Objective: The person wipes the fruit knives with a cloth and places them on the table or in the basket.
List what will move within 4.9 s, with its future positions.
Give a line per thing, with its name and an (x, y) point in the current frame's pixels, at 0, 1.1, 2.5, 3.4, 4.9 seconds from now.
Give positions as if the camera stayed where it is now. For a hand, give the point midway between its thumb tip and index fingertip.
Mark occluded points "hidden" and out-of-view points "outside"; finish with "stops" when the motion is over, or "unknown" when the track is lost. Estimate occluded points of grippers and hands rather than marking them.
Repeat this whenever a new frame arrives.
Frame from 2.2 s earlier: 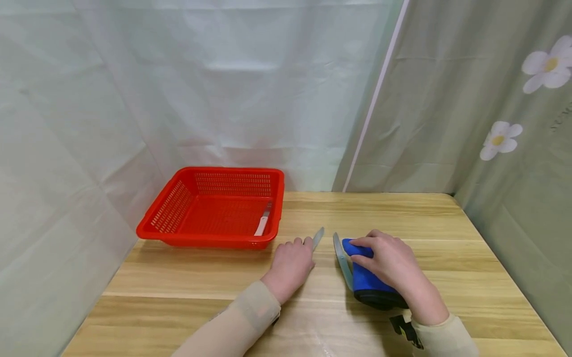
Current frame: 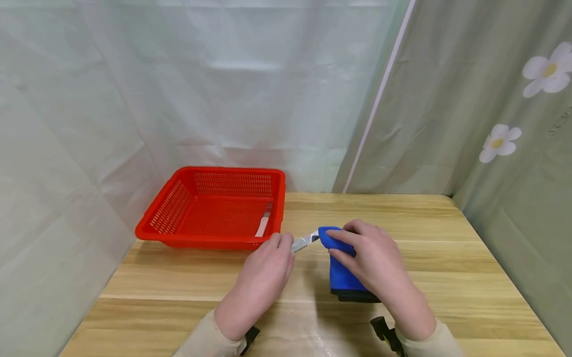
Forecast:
folded blue cloth: (346, 267) (337, 270) (356, 260) (340, 266) (349, 263)
right hand: (319, 244) (307, 249) (330, 235) (313, 243) (322, 239)

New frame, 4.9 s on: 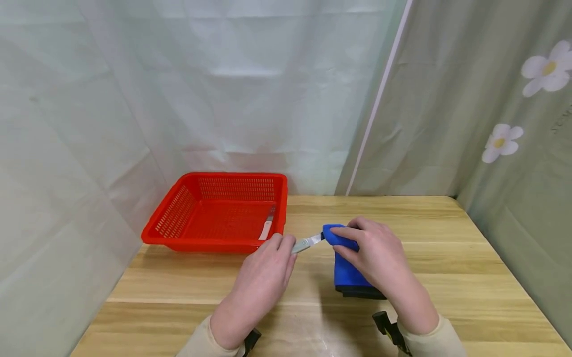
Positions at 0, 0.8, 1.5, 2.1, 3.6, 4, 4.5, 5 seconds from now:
folded blue cloth: (351, 264) (362, 260) (358, 262) (354, 264) (337, 273) (338, 271) (342, 268) (349, 263)
right hand: (324, 241) (336, 235) (332, 236) (326, 240) (307, 251) (309, 250) (313, 246) (322, 240)

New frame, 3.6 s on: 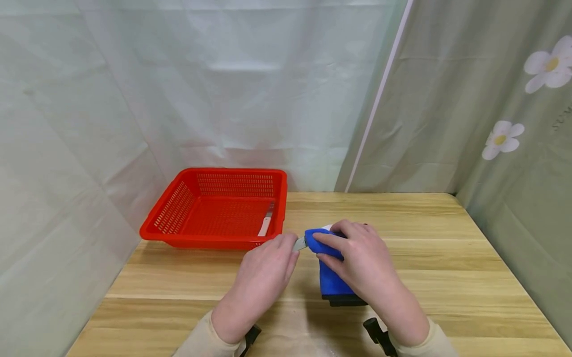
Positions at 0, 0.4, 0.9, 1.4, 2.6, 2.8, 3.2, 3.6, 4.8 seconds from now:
folded blue cloth: (336, 270) (337, 268) (341, 265) (348, 260) (346, 258) (339, 264) (335, 268) (338, 267) (357, 257)
right hand: (307, 248) (308, 247) (313, 243) (321, 237) (320, 236) (311, 243) (307, 248) (310, 246) (331, 234)

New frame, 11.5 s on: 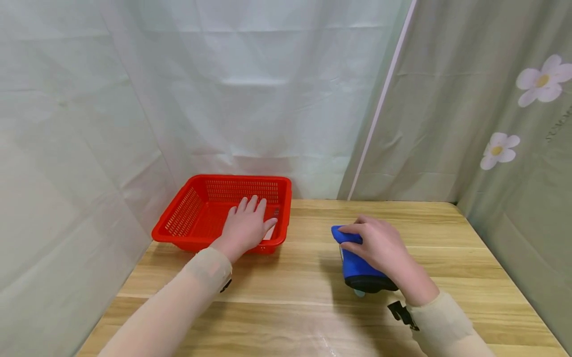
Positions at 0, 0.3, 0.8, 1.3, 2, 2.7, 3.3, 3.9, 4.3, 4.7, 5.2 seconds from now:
light blue-handled fruit knife: (359, 293) (359, 293) (359, 293) (359, 293) (359, 293) (359, 293) (351, 266) (346, 263) stops
folded blue cloth: (361, 263) (365, 263) (379, 269) (390, 276) (402, 284) (408, 287) stops
left hand: (259, 213) (266, 215) (285, 222) (309, 239) (330, 260) (345, 277) (350, 284) (338, 285) (331, 274) (328, 271) (321, 269)
right hand: (331, 238) (335, 240) (348, 244) (360, 251) (371, 258) (378, 261) stops

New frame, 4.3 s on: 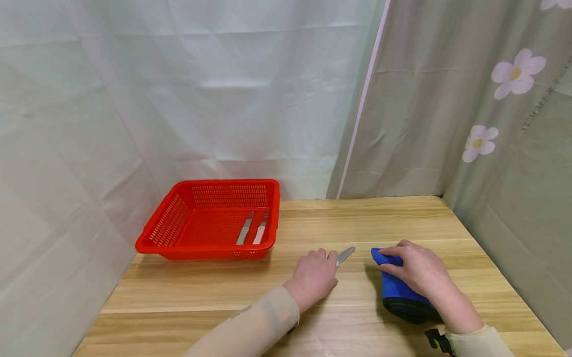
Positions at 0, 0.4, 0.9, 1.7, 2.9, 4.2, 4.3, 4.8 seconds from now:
light blue-handled fruit knife: (336, 263) (336, 262) (332, 263) (308, 256) (290, 248) stops
folded blue cloth: (401, 288) (400, 288) (398, 287) (380, 279) (344, 271) (327, 273) (328, 272) (335, 268)
left hand: (323, 274) (319, 272) (312, 270) (293, 263) (276, 257) stops
right hand: (370, 261) (370, 262) (368, 261) (349, 253) (315, 249) (299, 254) (300, 253) (308, 248)

